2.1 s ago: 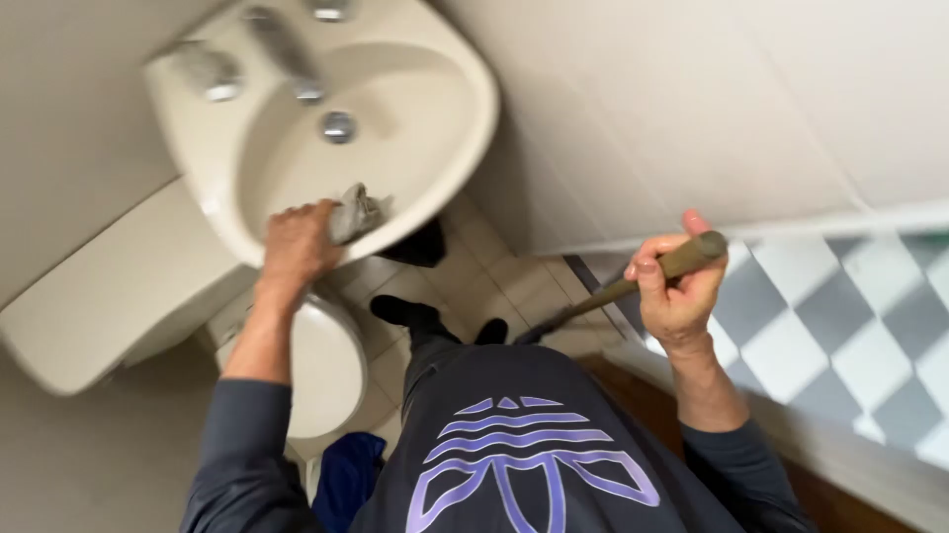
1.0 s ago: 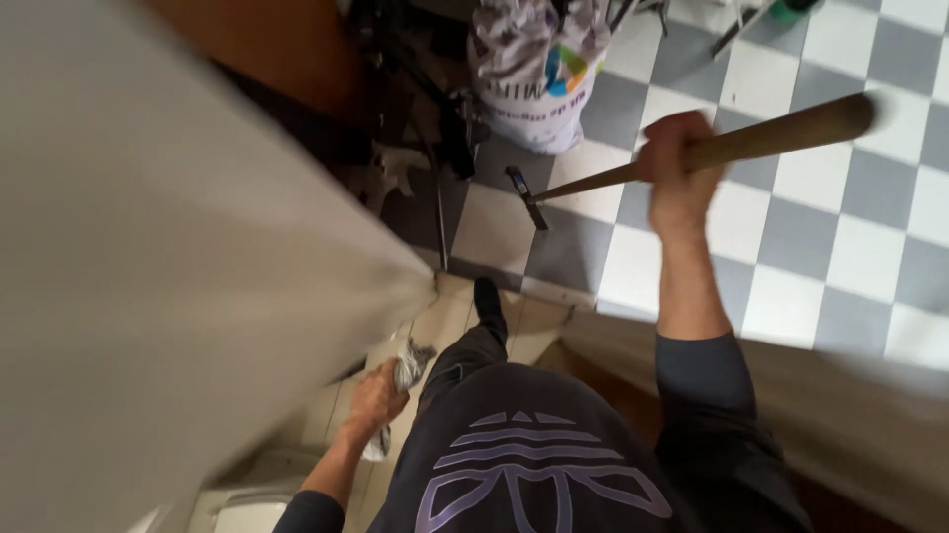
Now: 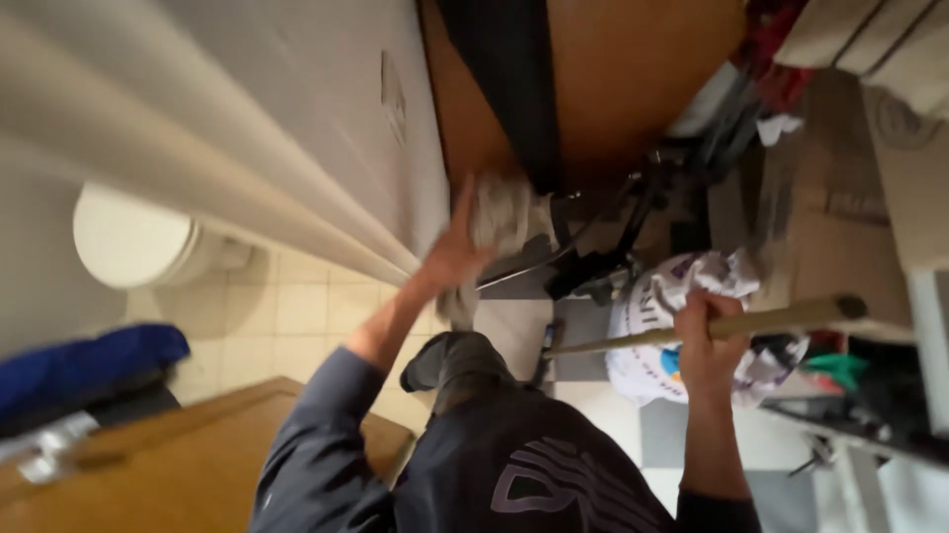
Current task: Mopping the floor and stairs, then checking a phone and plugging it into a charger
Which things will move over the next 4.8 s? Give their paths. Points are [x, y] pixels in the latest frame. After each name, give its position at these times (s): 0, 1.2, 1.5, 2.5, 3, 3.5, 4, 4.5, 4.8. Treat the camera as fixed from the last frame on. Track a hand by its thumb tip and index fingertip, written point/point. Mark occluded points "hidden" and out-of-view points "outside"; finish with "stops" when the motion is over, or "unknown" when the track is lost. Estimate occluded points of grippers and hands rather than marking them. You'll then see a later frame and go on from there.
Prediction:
wooden-handled broom: [652, 338] outside outside outside stops
beige floor rag: [500, 218] [676, 398] [750, 486] outside outside outside outside outside outside
grey-beige floor rag: [482, 244] [642, 388] [700, 468] outside outside outside outside outside outside
left hand: [503, 246]/[472, 172] [667, 400]/[692, 373] [736, 502]/[761, 462] outside outside outside outside outside outside
right hand: [692, 297]/[693, 303] outside outside outside outside outside outside outside outside

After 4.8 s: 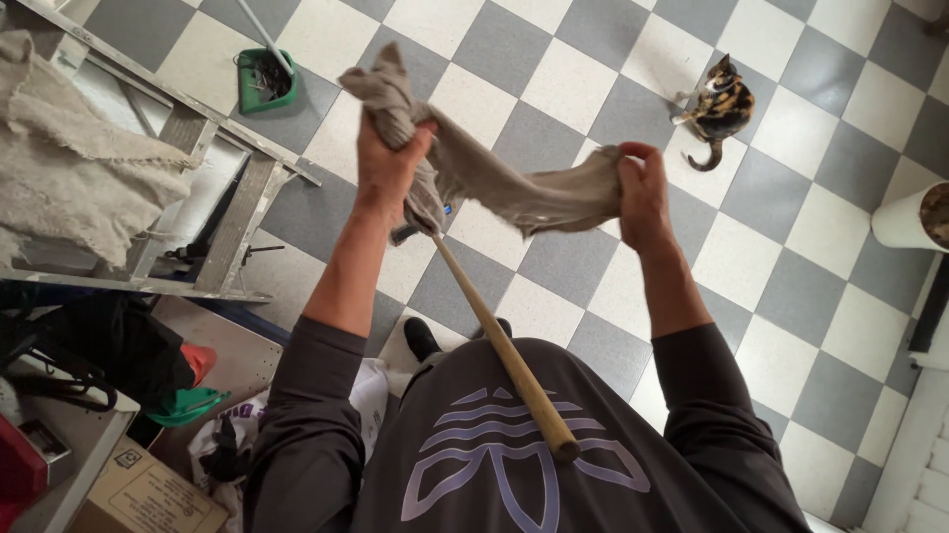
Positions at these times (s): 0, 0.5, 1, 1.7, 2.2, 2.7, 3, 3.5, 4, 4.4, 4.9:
wooden-handled broom: [488, 321] [488, 321] [488, 321] [488, 321] [466, 284] [384, 211] [376, 224] [338, 254] [360, 83] [382, 93] [338, 120]
beige floor rag: [526, 195] [524, 182] [496, 173] [409, 256] [385, 233] [238, 169] [306, 192] [326, 180] [378, 141] [385, 136] [342, 84]
grey-beige floor rag: [393, 118] [409, 174] [447, 262] [359, 285] [329, 281] [116, 206] [84, 129] [106, 140] [283, 218] [242, 186] [191, 151]
left hand: [446, 123]/[399, 86] [443, 202]/[406, 167] [468, 239]/[439, 167] [413, 229]/[417, 241] [351, 185]/[377, 191] [263, 78]/[321, 121] [341, 164]/[323, 137] [336, 147]/[310, 34] [358, 162]/[356, 154] [320, 146]/[332, 132] [277, 121]/[280, 114]
right hand: [631, 162]/[634, 150] [580, 138]/[603, 106] [527, 150]/[550, 118] [483, 319]/[449, 299] [452, 289]/[435, 263] [376, 174]/[378, 150] [368, 170]/[363, 149] [366, 111]/[327, 50] [393, 107]/[381, 100] [426, 109]/[429, 103] [396, 84]/[397, 76]

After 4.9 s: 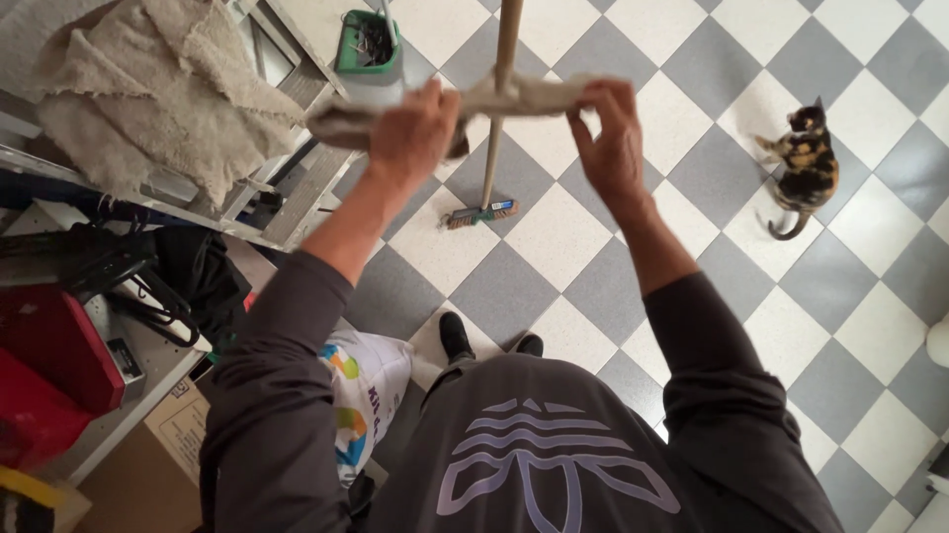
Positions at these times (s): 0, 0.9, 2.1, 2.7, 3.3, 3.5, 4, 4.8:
wooden-handled broom: [498, 130] [542, 195] [610, 182] [644, 124] [634, 162] stops
beige floor rag: [516, 98] [503, 239] [468, 271] [557, 89] [582, 56] stops
grey-beige floor rag: [348, 126] [434, 232] [408, 310] [478, 214] [585, 136] [596, 107] [597, 8] outside
left hand: [437, 116]/[441, 110] [511, 221]/[500, 213] [424, 317]/[413, 290] [498, 223]/[478, 205] [597, 136]/[583, 113] [624, 122]/[601, 101] [453, 11]/[446, 10] [649, 42]/[642, 45]
right hand: [569, 110]/[575, 104] [548, 190]/[553, 162] [814, 20]/outside [676, 141]/[687, 119] [649, 191]/[636, 168] [610, 123]/[612, 95] outside outside

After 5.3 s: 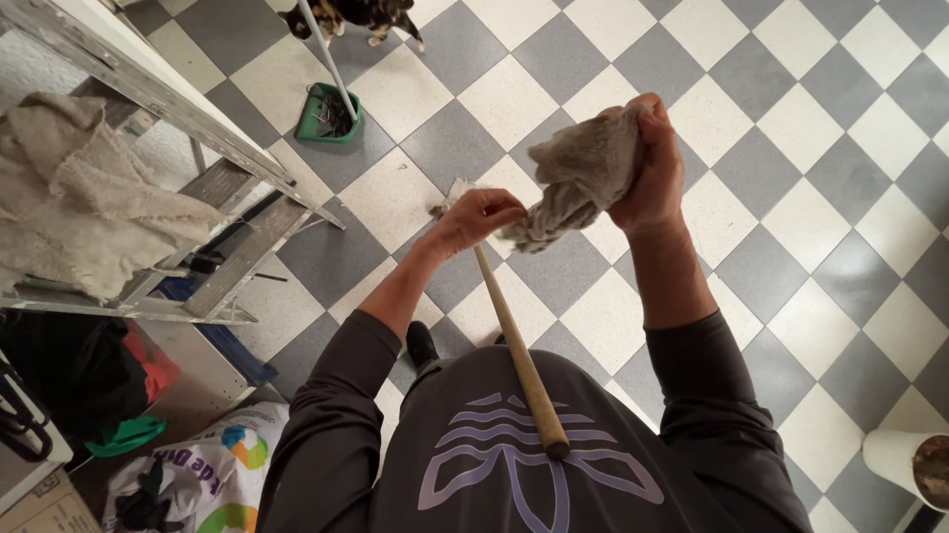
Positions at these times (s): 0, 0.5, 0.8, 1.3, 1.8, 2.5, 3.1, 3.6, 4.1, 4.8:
wooden-handled broom: [506, 320] [506, 320] [506, 320] [506, 320] [506, 320] [506, 244] [479, 164] [528, 72] [555, 95] [621, 104]
grey-beige floor rag: [581, 170] [595, 181] [571, 182] [556, 199] [499, 197] [454, 201] [525, 64] [529, 93] [499, 174] [558, 160]
left hand: [523, 215]/[525, 222] [530, 201]/[541, 204] [504, 168]/[510, 177] [489, 213]/[498, 185] [489, 173]/[495, 179] [461, 151]/[450, 173] [520, 67]/[532, 54] [526, 104]/[500, 19] [558, 115]/[556, 104] [633, 129]/[602, 106]
right hand: [642, 116]/[631, 123] [681, 108]/[670, 126] [688, 137]/[684, 141] [659, 139]/[661, 147] [576, 225]/[572, 185] [486, 252]/[480, 214] [484, 116]/[492, 103] [508, 101]/[503, 111] [515, 146]/[510, 147] [599, 146]/[592, 146]

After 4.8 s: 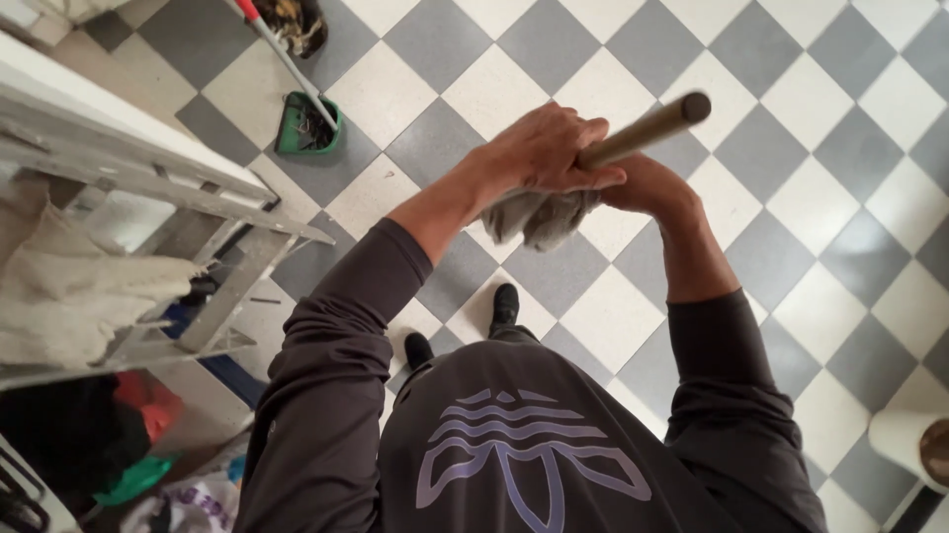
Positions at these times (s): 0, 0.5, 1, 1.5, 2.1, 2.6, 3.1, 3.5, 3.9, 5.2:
wooden-handled broom: [608, 148] [586, 103] [534, 200] [533, 278] [536, 207] [507, 43] [531, 13] outside outside outside
grey-beige floor rag: [541, 215] [558, 157] [510, 181] [490, 237] [453, 181] [458, 193] [315, 163] [355, 8] outside outside
left hand: [619, 187]/[586, 155] [538, 150]/[514, 133] [481, 223]/[474, 214] [463, 218]/[459, 211] [542, 211]/[539, 201] [517, 54]/[507, 65] [545, 45]/[546, 51] outside outside outside
right hand: [586, 190]/[579, 186] [583, 134]/[585, 114] [543, 201]/[549, 195] [537, 223]/[533, 213] [547, 235]/[538, 201] [521, 99]/[545, 40] outside outside outside outside

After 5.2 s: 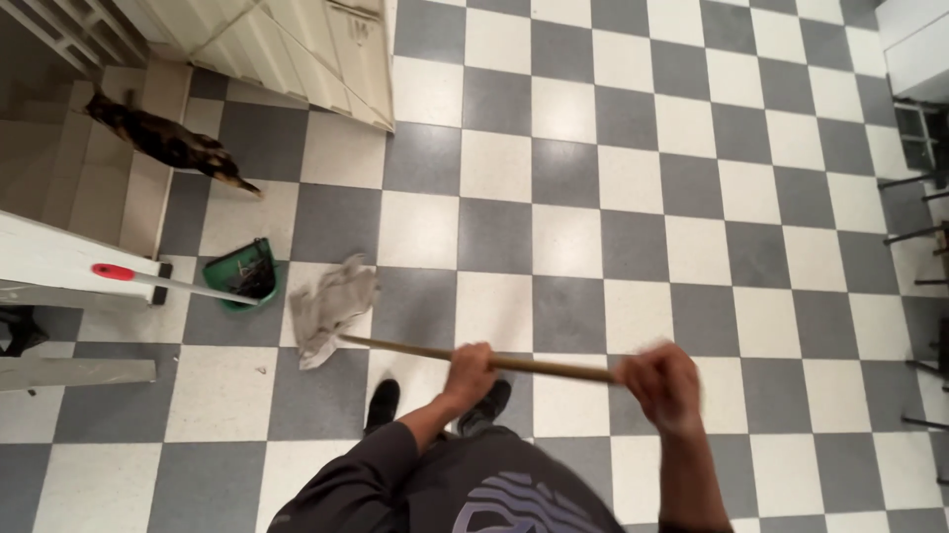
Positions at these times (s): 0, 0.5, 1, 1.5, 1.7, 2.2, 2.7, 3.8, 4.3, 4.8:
wooden-handled broom: [504, 363] [540, 316] [649, 114] [678, 2] outside outside outside outside outside outside
grey-beige floor rag: [331, 308] [389, 332] [507, 138] outside outside outside outside outside outside outside
left hand: [496, 365]/[488, 363] [512, 326]/[502, 332] [617, 143]/[605, 158] [641, 39]/[632, 44] [657, 5]/[646, 12] outside outside outside outside outside
right hand: [674, 361]/[639, 363] [658, 275]/[635, 294] [819, 20]/[771, 50] outside outside outside outside outside outside outside

